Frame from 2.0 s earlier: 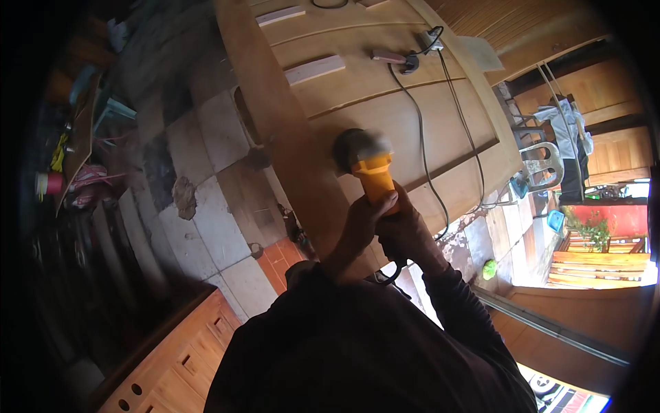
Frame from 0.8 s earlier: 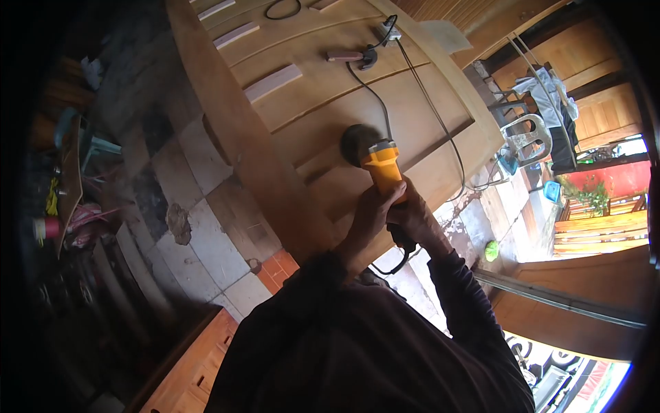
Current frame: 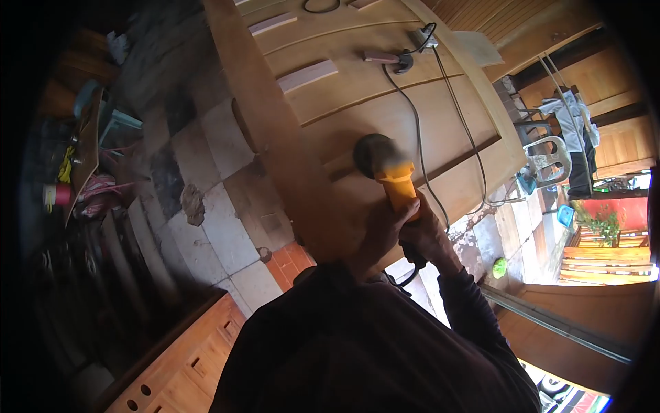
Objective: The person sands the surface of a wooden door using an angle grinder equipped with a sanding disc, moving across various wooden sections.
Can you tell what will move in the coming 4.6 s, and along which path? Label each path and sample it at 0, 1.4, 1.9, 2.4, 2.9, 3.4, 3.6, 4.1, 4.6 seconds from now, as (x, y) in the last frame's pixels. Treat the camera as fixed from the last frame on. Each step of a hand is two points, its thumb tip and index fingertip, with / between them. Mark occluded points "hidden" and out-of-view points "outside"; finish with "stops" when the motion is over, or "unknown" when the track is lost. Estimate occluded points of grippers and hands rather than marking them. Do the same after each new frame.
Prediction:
yellow angle grinder with sanding disc: (396, 181) (389, 198) (406, 188) (395, 192) (391, 198) (383, 201) (381, 201) (381, 191) (376, 184)
left hand: (413, 201)/(412, 203) (414, 221)/(406, 215) (421, 208)/(420, 206) (413, 213)/(413, 209) (411, 219)/(409, 212) (404, 221)/(402, 213) (402, 219)/(400, 213) (401, 209)/(400, 205) (396, 201)/(398, 202)
right hand: (397, 228)/(407, 190) (392, 247)/(402, 203) (404, 233)/(415, 194) (396, 237)/(407, 196) (392, 243)/(404, 200) (387, 244)/(397, 202) (385, 246)/(394, 202) (385, 236)/(395, 193) (382, 227)/(391, 184)

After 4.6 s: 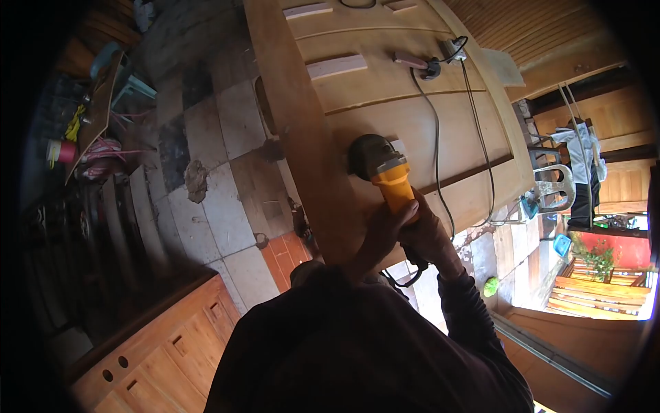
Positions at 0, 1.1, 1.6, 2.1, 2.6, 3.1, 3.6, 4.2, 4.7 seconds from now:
yellow angle grinder with sanding disc: (393, 182) (414, 185) (417, 186) (421, 193) (423, 192) (410, 198) (426, 193) (407, 196) (406, 194)
left hand: (411, 201)/(411, 203) (431, 206)/(431, 204) (434, 208)/(429, 205) (435, 214)/(430, 210) (439, 213)/(432, 208) (427, 218)/(420, 212) (443, 216)/(435, 209) (434, 214)/(422, 207) (425, 212)/(419, 205)
right hand: (394, 225)/(408, 184) (411, 230)/(426, 192) (414, 232)/(427, 194) (418, 234)/(432, 198) (420, 234)/(433, 194) (410, 242)/(424, 201) (423, 234)/(437, 195) (409, 238)/(421, 198) (407, 236)/(418, 195)

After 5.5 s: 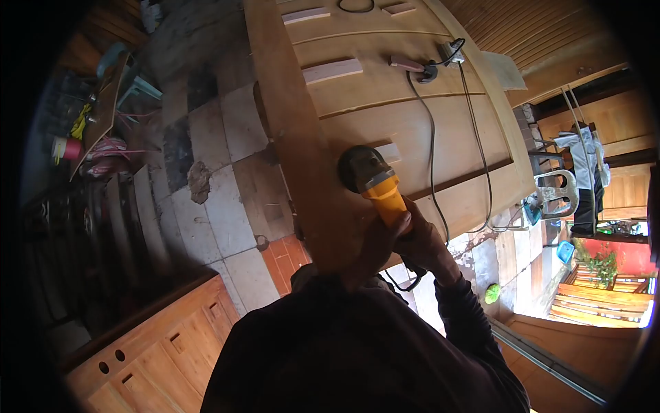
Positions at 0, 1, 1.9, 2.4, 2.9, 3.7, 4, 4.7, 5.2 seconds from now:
yellow angle grinder with sanding disc: (384, 194) (403, 186) (395, 184) (417, 179) (414, 184) (358, 290) (434, 312) (528, 254) (544, 200)
left hand: (405, 212)/(400, 210) (422, 206)/(419, 205) (412, 205)/(409, 203) (433, 200)/(431, 200) (427, 208)/(426, 209) (377, 319)/(376, 292) (436, 341)/(428, 317) (378, 171)/(376, 154) (412, 242)/(394, 232)
right hand: (388, 238)/(399, 197) (401, 231)/(415, 190) (395, 231)/(409, 192) (411, 224)/(424, 192) (406, 232)/(419, 198) (356, 337)/(375, 297) (409, 348)/(434, 319) (504, 289)/(513, 266) (532, 231)/(529, 218)

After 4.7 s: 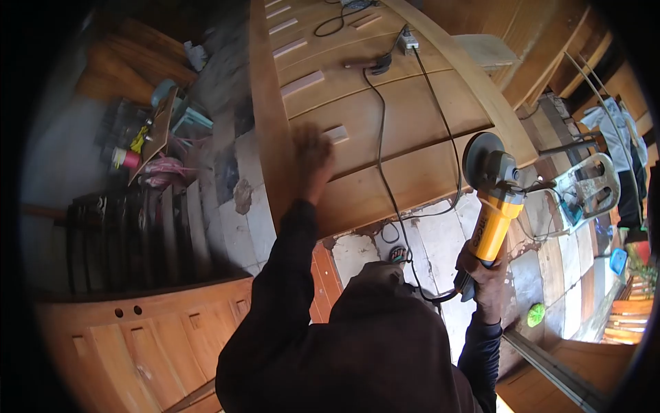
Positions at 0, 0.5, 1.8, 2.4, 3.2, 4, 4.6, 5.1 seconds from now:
yellow angle grinder with sanding disc: (497, 212) (516, 145) (506, 131) (431, 169) (315, 126) (270, 153) (291, 112) (289, 97)
left hand: (333, 152)/(329, 138) (356, 208)/(332, 196) (353, 215)/(324, 214) (359, 236)/(333, 218) (301, 191)/(310, 179) (266, 178)/(286, 174) (291, 128)/(302, 130) (287, 104)/(302, 112)
right hand: (464, 260)/(481, 232) (508, 186)/(505, 175) (504, 174)/(496, 166) (430, 226)/(421, 212) (308, 168)/(320, 149) (243, 193)/(268, 161) (267, 136)/(291, 115) (273, 120)/(292, 99)

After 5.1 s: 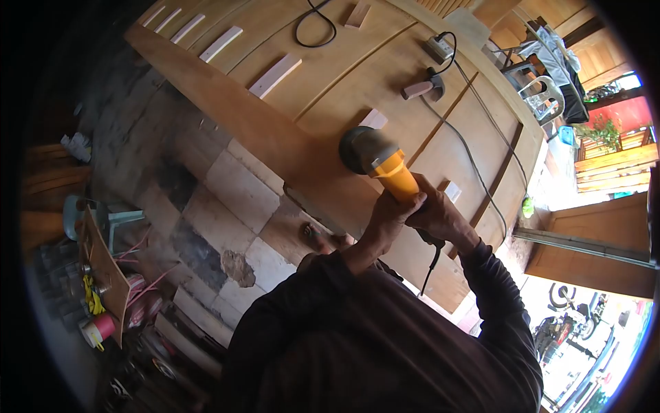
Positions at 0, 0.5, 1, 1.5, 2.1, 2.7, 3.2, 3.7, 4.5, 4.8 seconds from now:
yellow angle grinder with sanding disc: (392, 172) (391, 162) (404, 148) (395, 169) (408, 157) (381, 167) (396, 150) (409, 132) (388, 166) (382, 170)
left hand: (422, 194)/(413, 186) (421, 183)/(411, 174) (428, 170)/(420, 166) (423, 193)/(417, 188) (431, 179)/(424, 174) (412, 187)/(406, 181) (424, 171)/(420, 165) (434, 151)/(432, 149) (419, 184)/(414, 180) (414, 187)/(409, 182)
right hand: (405, 218)/(404, 177) (402, 206)/(404, 168) (405, 190)/(415, 157) (402, 212)/(409, 174) (412, 199)/(419, 162) (396, 210)/(396, 171) (407, 193)/(410, 157) (417, 172)/(419, 140) (404, 210)/(404, 173) (400, 214)/(398, 173)

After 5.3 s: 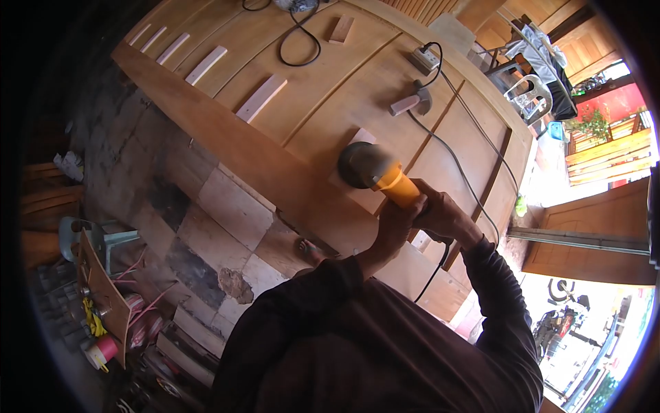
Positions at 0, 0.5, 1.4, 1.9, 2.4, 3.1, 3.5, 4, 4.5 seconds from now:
yellow angle grinder with sanding disc: (393, 182) (405, 165) (397, 174) (378, 172) (396, 151) (420, 164) (361, 216) (271, 167) (296, 154)
left hand: (422, 196)/(419, 192) (431, 182)/(424, 174) (425, 190)/(419, 184) (406, 187)/(403, 181) (421, 164)/(419, 163) (442, 204)/(430, 188) (374, 259)/(369, 235) (294, 197)/(296, 183) (313, 186)/(318, 176)
right hand: (406, 222)/(405, 183) (417, 202)/(415, 167) (411, 214)/(407, 178) (396, 213)/(391, 175) (406, 191)/(405, 158) (409, 221)/(423, 182) (342, 268)/(368, 230) (282, 217)/(295, 181) (291, 200)/(314, 170)

